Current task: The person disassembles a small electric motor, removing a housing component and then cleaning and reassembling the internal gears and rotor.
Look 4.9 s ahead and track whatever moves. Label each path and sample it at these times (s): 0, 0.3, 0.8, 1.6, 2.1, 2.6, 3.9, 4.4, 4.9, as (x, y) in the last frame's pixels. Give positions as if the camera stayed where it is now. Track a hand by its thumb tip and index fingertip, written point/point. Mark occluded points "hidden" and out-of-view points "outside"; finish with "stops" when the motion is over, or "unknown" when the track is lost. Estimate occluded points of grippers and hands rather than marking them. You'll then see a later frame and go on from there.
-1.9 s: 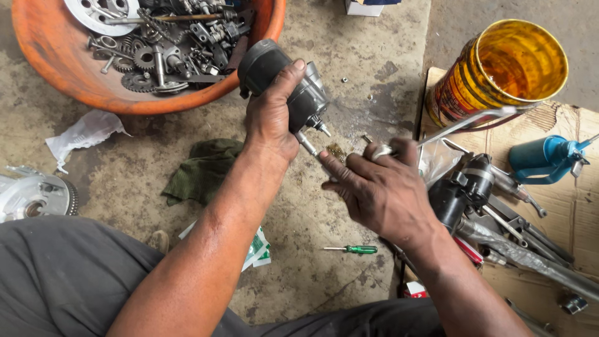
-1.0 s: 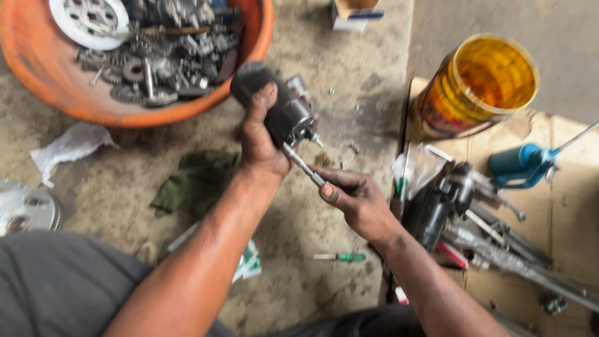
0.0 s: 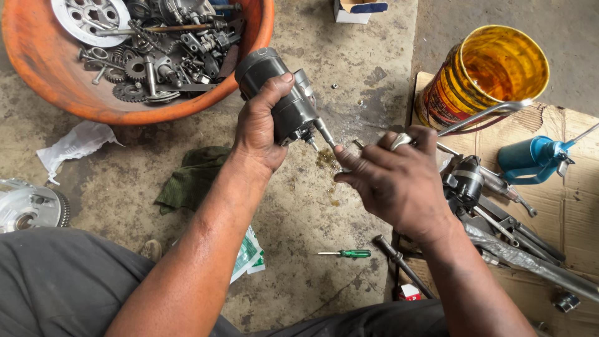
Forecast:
cranked socket wrench: (440, 133) (438, 137) (345, 164) (450, 133) (450, 141) (434, 138) (424, 138) (410, 145) (402, 152)
left hand: (286, 82)/(289, 77) (285, 83)/(291, 74) (261, 90)/(279, 59) (282, 71)/(283, 65) (282, 71)/(285, 64) (282, 81)/(287, 67) (278, 71)/(281, 70) (287, 84)/(281, 80) (289, 85)/(299, 85)
right hand: (339, 181)/(331, 151) (338, 182)/(333, 150) (344, 179)/(337, 153) (341, 178)/(339, 139) (341, 177)/(332, 148) (336, 185)/(338, 146) (323, 197)/(316, 157) (319, 201)/(310, 166) (314, 206)/(308, 168)

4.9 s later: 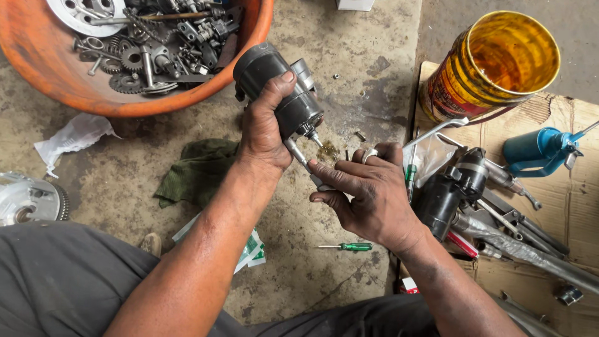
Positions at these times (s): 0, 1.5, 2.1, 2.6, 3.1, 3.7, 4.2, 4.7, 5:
black cylindrical motor body: (278, 91) (290, 189) (290, 189) (297, 173) (346, 156) (350, 171) (359, 230) (364, 183) (367, 258)
cranked socket wrench: (404, 147) (362, 198) (370, 186) stops
metal starter drive gear assembly: hidden (261, 113) (330, 145) (435, 137) (409, 129) (383, 136) (418, 186) (382, 151) (429, 180)
left hand: (288, 78)/(298, 77) (255, 144)/(239, 100) (333, 166)/(317, 135) (289, 194)/(297, 155) (343, 193)/(337, 140) (347, 197)/(347, 159) (344, 254)/(394, 234) (362, 220)/(358, 186) (359, 223)/(386, 211)
right hand: (314, 202)/(307, 164) (363, 191)/(364, 164) (363, 136)/(326, 137) (460, 110)/(434, 116) (439, 105)/(422, 104) (376, 153)/(393, 111) (517, 99)/(468, 155) (448, 87)/(418, 118) (539, 105)/(470, 142)

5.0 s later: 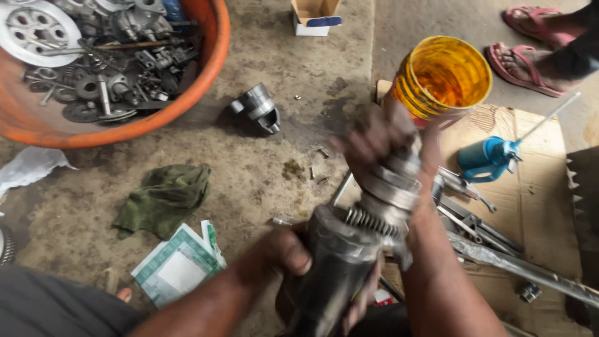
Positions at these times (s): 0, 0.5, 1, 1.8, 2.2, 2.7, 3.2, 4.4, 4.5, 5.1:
black cylindrical motor body: (332, 276) (332, 210) (328, 179) (325, 182) (333, 286) (332, 217) (323, 181) (333, 289) (321, 230) (327, 279)
metal starter drive gear assembly: (388, 195) (358, 167) (358, 138) (348, 147) (394, 213) (363, 170) (339, 150) (397, 230) (363, 158) (384, 212)
left hand: (325, 241)/(353, 227) (338, 233)/(332, 200) (330, 202)/(319, 161) (325, 203)/(314, 163) (314, 249)/(350, 231) (343, 235)/(346, 209) (326, 195)/(316, 168) (341, 224)/(349, 196) (337, 212)/(352, 201) (334, 238)/(366, 221)
right hand: (479, 121)/(420, 158) (410, 108)/(382, 139) (416, 91)/(362, 109) (398, 90)/(370, 117) (521, 141)/(438, 168) (405, 93)/(379, 134) (359, 97)/(352, 109) (434, 142)/(404, 165) (426, 126)/(366, 137) (429, 104)/(364, 127)

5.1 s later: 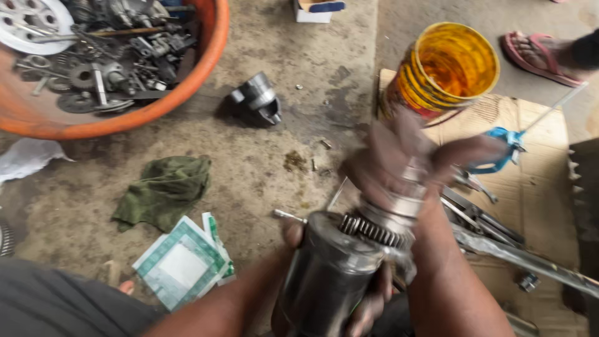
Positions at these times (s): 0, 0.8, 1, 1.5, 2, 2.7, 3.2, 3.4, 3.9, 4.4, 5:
black cylindrical motor body: (329, 276) (305, 184) (327, 192) (310, 164) (334, 275) (317, 270) (301, 205) (313, 271) (269, 187) (266, 175) (243, 184)
metal starter drive gear assembly: (388, 208) (334, 153) (355, 164) (350, 135) (385, 214) (364, 211) (346, 170) (373, 218) (324, 162) (355, 164) (349, 165)
left hand: (336, 234)/(368, 217) (318, 204)/(302, 157) (328, 218)/(310, 160) (322, 205)/(303, 140) (311, 282)/(342, 234) (299, 227)/(326, 218) (318, 208)/(310, 185) (309, 215)/(330, 208) (286, 211)/(285, 174) (275, 201)/(271, 158) (306, 158)/(294, 123)
right hand: (436, 96)/(368, 121) (362, 109)/(347, 117) (409, 90)/(382, 117) (412, 89)/(358, 117) (529, 153)/(443, 182) (486, 144)/(408, 170) (377, 103)/(357, 138) (455, 121)/(381, 141) (330, 136)/(337, 111) (364, 135)/(360, 136) (366, 116)/(354, 126)

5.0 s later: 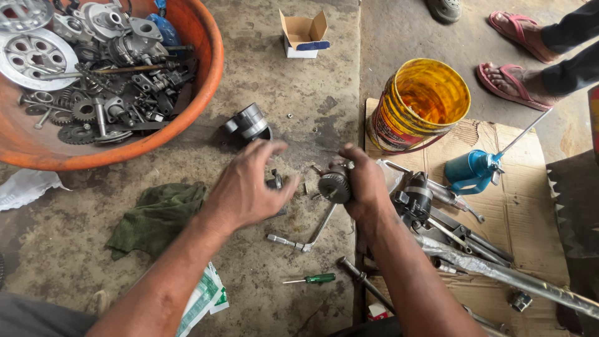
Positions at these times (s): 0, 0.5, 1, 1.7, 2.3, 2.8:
metal starter drive gear assembly: (336, 184) (304, 186) (283, 183) (241, 129) (251, 149) (252, 150)
blue pump oil can: (471, 171) (471, 171) (458, 172) (443, 187) (289, 206) (281, 210)
left hand: (294, 180)/(282, 147) (293, 163)/(319, 171) (285, 157)/(295, 165) (232, 112)/(242, 112) (241, 128)/(263, 125) (242, 128)/(265, 126)
right hand: (350, 139)/(339, 148) (479, 170)/(506, 174) (466, 176)/(478, 177) (523, 161)/(493, 165) (440, 137)/(413, 148) (445, 137)/(421, 149)

